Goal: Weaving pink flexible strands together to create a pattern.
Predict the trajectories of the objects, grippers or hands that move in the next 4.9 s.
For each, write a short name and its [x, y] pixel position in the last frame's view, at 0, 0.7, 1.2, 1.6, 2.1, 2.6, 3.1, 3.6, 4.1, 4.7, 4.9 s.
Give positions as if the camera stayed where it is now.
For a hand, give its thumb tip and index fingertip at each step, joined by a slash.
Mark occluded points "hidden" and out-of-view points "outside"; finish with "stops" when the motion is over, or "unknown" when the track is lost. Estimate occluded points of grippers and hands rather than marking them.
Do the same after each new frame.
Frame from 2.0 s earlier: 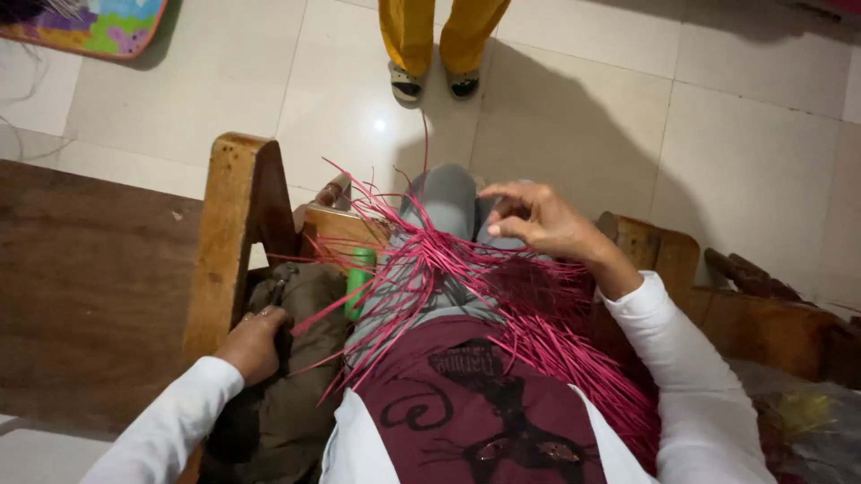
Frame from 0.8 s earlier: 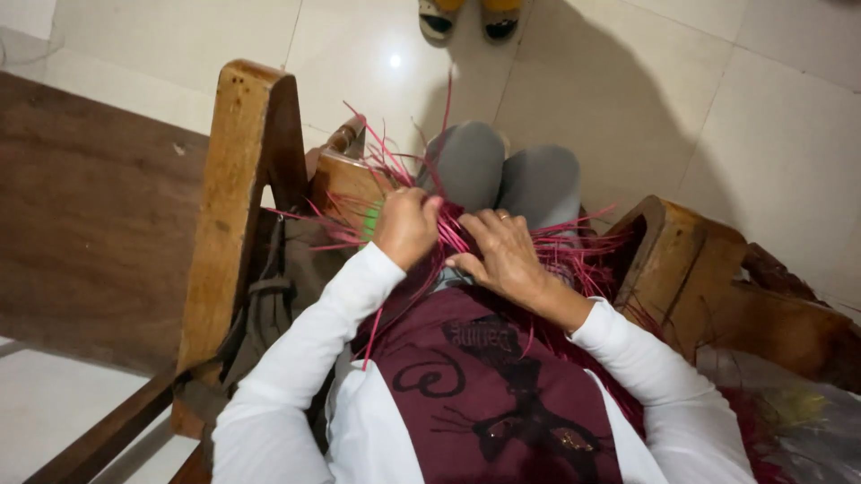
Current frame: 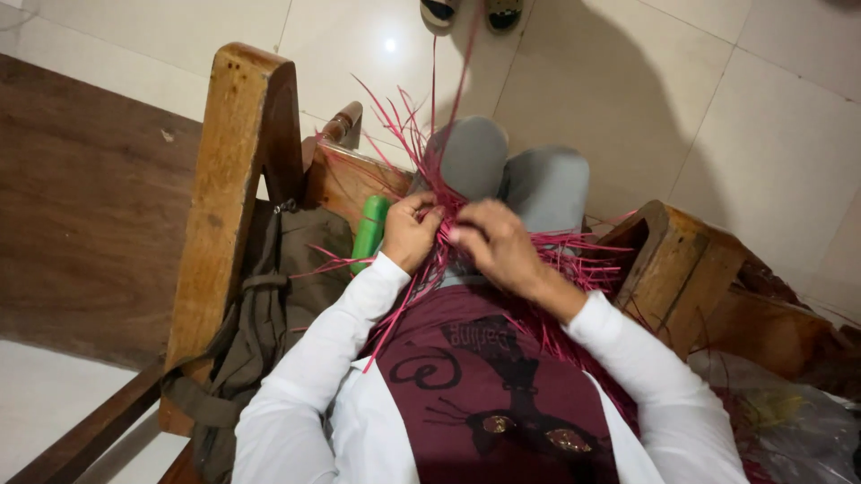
pink woven straw piece: [445, 229] [449, 225] [447, 223] [454, 220] [452, 231] [460, 224] [458, 231] [468, 225] [452, 221] stops
single pink strand: hidden hidden hidden hidden hidden hidden hidden hidden hidden [605, 271] [588, 286]
left hand: [443, 208]/[446, 200] [442, 208]/[452, 204] [443, 211]/[449, 214] [454, 218]/[456, 216] [460, 219]/[447, 229] [459, 206]/[447, 217] [455, 215]/[445, 226] [465, 225]/[445, 210] [602, 301]/[634, 286] [559, 315]/[557, 322] [558, 324]/[554, 337]
right hand: [452, 232]/[456, 218] [460, 230]/[450, 235] [451, 222]/[446, 211] [454, 194]/[451, 195] [438, 267]/[465, 255] [646, 279]/[646, 264] [582, 354]/[588, 354] [622, 350]/[619, 352] [589, 294]/[576, 292] [622, 301]/[614, 292] [622, 360]/[608, 369]

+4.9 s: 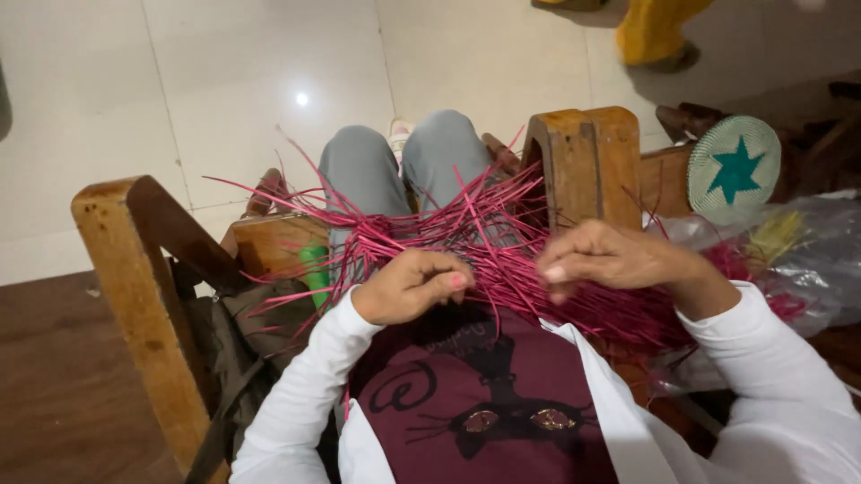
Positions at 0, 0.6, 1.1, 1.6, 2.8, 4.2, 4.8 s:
single pink strand: [476, 229] [490, 211] [476, 210] [457, 209] [323, 187] [266, 135] hidden
left hand: [466, 276]/[474, 289] [523, 253]/[522, 249] [574, 264]/[578, 238] [462, 251]/[467, 245] [319, 208]/[331, 213] [104, 191]/[139, 191] [345, 223]/[348, 220]
right hand: [543, 277]/[541, 291] [589, 300]/[593, 297] [583, 283]/[581, 283] [477, 223]/[463, 217] [334, 163]/[314, 164] [367, 84]/[362, 89] [360, 257]/[368, 244]

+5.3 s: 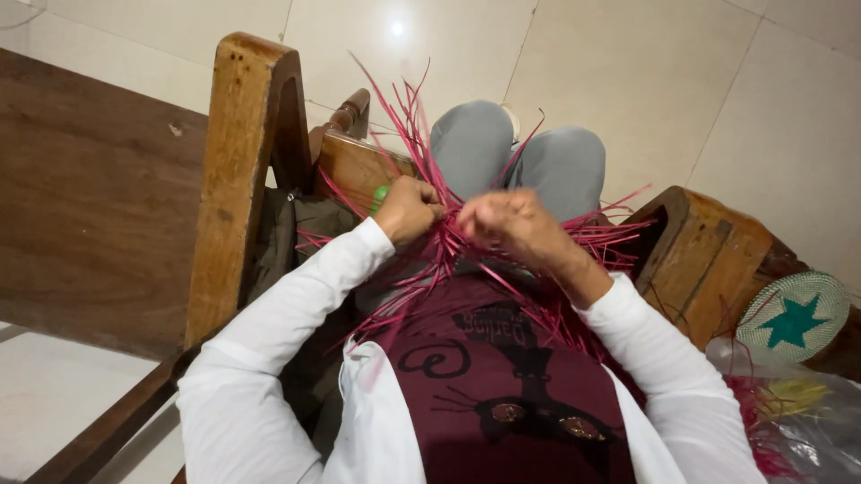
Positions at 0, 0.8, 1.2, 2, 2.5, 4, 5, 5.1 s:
pink woven straw piece: [451, 226] [451, 228] [458, 227] [464, 231] [456, 201] [454, 198] [445, 198] [445, 197]
left hand: [442, 212]/[440, 214] [448, 219]/[457, 217] [455, 227]/[457, 223] [457, 226]/[455, 235] [441, 193]/[445, 200] [455, 194]/[453, 193] [361, 194]/[353, 189] [413, 193]/[404, 194]
right hand: [477, 210]/[459, 218] [455, 231]/[452, 227] [460, 204]/[456, 210] [465, 245]/[473, 257] [467, 235]/[470, 215] [456, 193]/[448, 190] stops

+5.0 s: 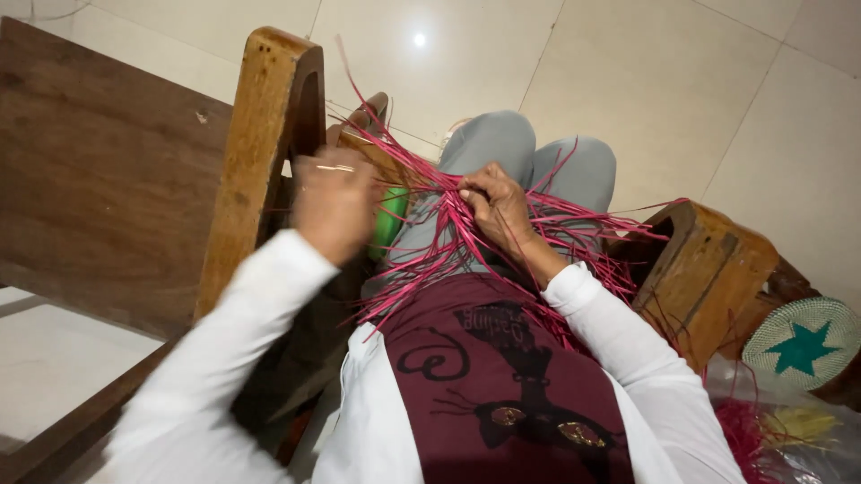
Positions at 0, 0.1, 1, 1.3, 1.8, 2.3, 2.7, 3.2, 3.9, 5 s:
pink woven straw piece: [453, 196] [453, 195] [454, 192] [452, 195] [461, 177] [455, 165] [442, 175] [463, 189] stops
left hand: [371, 185]/[365, 179] [422, 188]/[413, 189] [444, 181]/[441, 185] [441, 191]/[443, 191] [445, 165]/[448, 172] [432, 162]/[438, 166] [440, 169]/[448, 170] [452, 184]/[457, 186] stops
right hand: [462, 192]/[457, 190] [464, 191]/[459, 188] [466, 188]/[467, 177] [462, 187]/[470, 177] [465, 266]/[477, 162] [484, 215]/[471, 133] [434, 177]/[428, 173] [464, 203]/[461, 200] [472, 196]/[473, 193] [491, 151]/[458, 157]

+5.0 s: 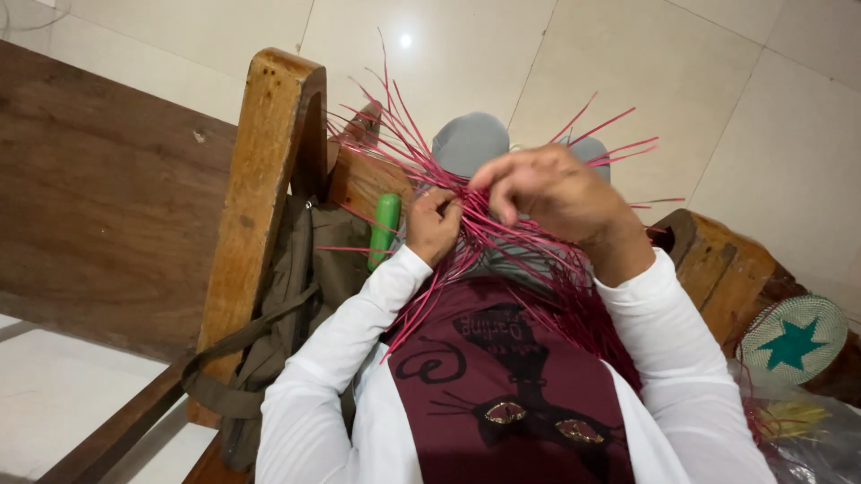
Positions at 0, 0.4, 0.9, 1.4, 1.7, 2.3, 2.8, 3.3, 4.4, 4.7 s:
left hand: [460, 201]/[460, 201] [463, 204]/[464, 200] [461, 202]/[463, 197] [461, 200]/[461, 200] [460, 200]/[460, 198] [451, 208]/[459, 204] [452, 208]/[461, 205] [451, 196]/[457, 200] [452, 207]/[456, 210] [452, 215]/[455, 218]
right hand: [512, 180]/[477, 184] [464, 189]/[458, 182] [462, 183]/[458, 183] [465, 171]/[466, 180] [471, 194]/[463, 190] [466, 201]/[456, 204] [441, 187]/[445, 186] [472, 212]/[475, 208] [458, 203]/[456, 206] [454, 197]/[453, 188]

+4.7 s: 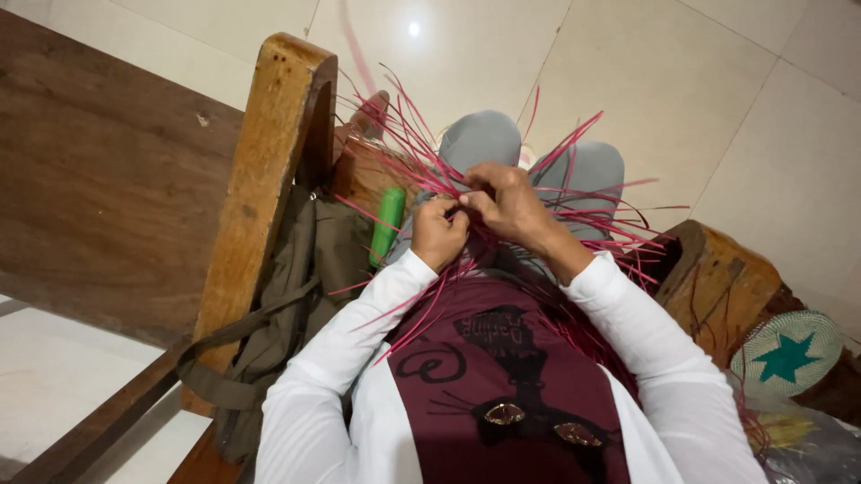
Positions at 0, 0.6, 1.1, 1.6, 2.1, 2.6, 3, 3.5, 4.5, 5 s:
pink woven straw piece: [471, 212] [482, 209] [480, 208] [477, 213] [477, 213] [488, 220] stops
left hand: [461, 213]/[464, 216] [474, 204]/[472, 207] [470, 205]/[469, 212] [471, 215]/[471, 215] [470, 204]/[480, 203] [479, 216]/[477, 222] [477, 214]/[482, 215] [477, 216]/[476, 217] [481, 206]/[475, 200] [477, 209]/[474, 211]
right hand: [465, 195]/[465, 186] [496, 201]/[494, 205] [480, 202]/[475, 192] [470, 206]/[459, 199] [475, 215]/[474, 211] [498, 237]/[495, 232] [499, 229]/[501, 230] [533, 206]/[509, 208] [491, 206]/[489, 194] [490, 211]/[489, 206]

